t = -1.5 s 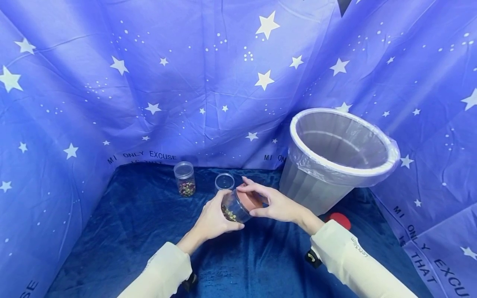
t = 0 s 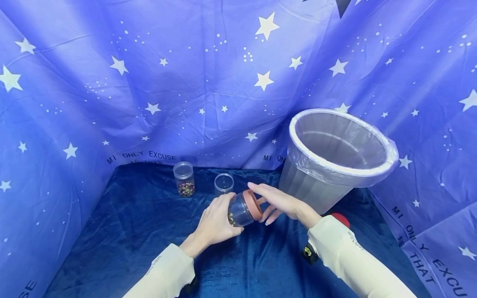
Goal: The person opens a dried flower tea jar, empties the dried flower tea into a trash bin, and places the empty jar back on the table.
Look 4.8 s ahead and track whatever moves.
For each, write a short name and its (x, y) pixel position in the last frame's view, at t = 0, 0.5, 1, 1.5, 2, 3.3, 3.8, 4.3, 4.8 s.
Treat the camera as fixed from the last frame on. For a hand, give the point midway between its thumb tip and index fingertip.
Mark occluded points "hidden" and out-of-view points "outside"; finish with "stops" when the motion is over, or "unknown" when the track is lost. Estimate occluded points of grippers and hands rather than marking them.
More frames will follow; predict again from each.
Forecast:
clear plastic tea jar: (241, 210) (240, 211) (238, 211) (237, 210) (236, 208) stops
salmon-brown jar lid: (253, 205) (254, 207) (251, 204) (251, 203) (253, 198) (268, 195) (273, 199) (282, 208) (295, 220)
right hand: (256, 190) (254, 195) (251, 197) (250, 198) (254, 190) (269, 187) (274, 192) (284, 201) (294, 214)

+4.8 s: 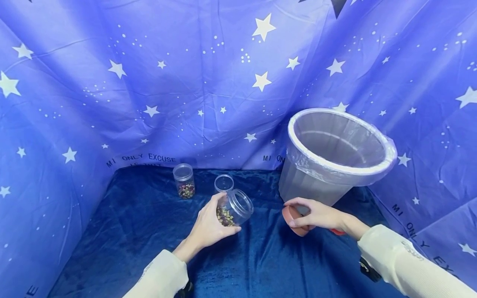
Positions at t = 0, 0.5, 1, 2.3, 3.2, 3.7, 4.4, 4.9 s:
clear plastic tea jar: (234, 209) (233, 209) (233, 208) (233, 209) (234, 206) (233, 204) (231, 202) (229, 200)
salmon-brown jar lid: (295, 220) (308, 226) (319, 225) (316, 232) (316, 234) (315, 233) (317, 233) (319, 234)
right hand: (294, 214) (308, 220) (318, 220) (318, 234) (317, 237) (317, 236) (316, 233) (318, 226)

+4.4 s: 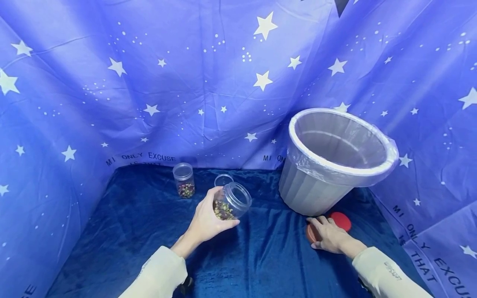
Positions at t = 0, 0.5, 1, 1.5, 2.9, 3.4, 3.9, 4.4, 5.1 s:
clear plastic tea jar: (231, 202) (229, 200) (231, 199) (230, 199) (230, 195) (231, 195) (231, 195) (234, 195) (233, 190)
right hand: (316, 234) (318, 226) (327, 226) (343, 217) unknown

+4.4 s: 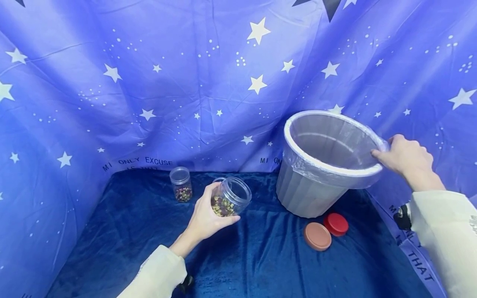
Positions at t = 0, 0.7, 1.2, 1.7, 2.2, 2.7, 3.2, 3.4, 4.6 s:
clear plastic tea jar: (230, 198) (229, 193) (228, 179) (230, 165) (236, 154) (249, 139) (262, 129) (272, 128) (299, 127)
left hand: (236, 201) (236, 196) (234, 181) (237, 167) (241, 156) (253, 142) (266, 129) (274, 127) (297, 121)

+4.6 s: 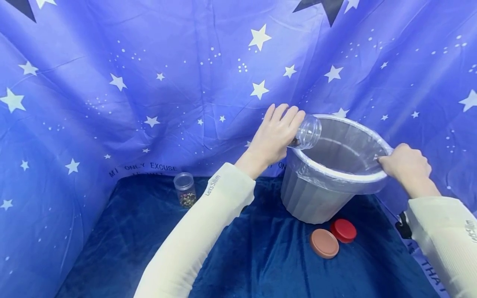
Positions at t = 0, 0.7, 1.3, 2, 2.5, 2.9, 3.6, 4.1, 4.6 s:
clear plastic tea jar: (301, 132) (303, 134) (306, 133) (308, 135) (294, 130) (291, 131) (291, 130) (297, 126) (309, 128)
left hand: (299, 126) (303, 127) (318, 124) (321, 126) (290, 129) (292, 131) (290, 131) (300, 123) (312, 124)

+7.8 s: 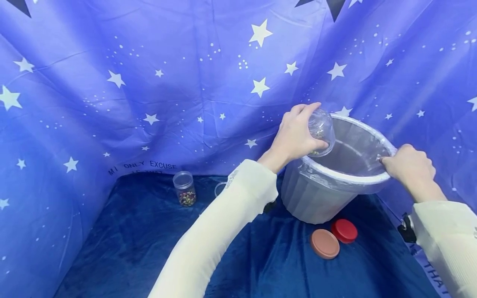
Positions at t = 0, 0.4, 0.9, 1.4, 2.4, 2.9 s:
clear plastic tea jar: (318, 132) (325, 136) (326, 140) (323, 144) stops
left hand: (331, 124) (340, 131) (341, 138) (339, 141) (342, 147) (341, 145)

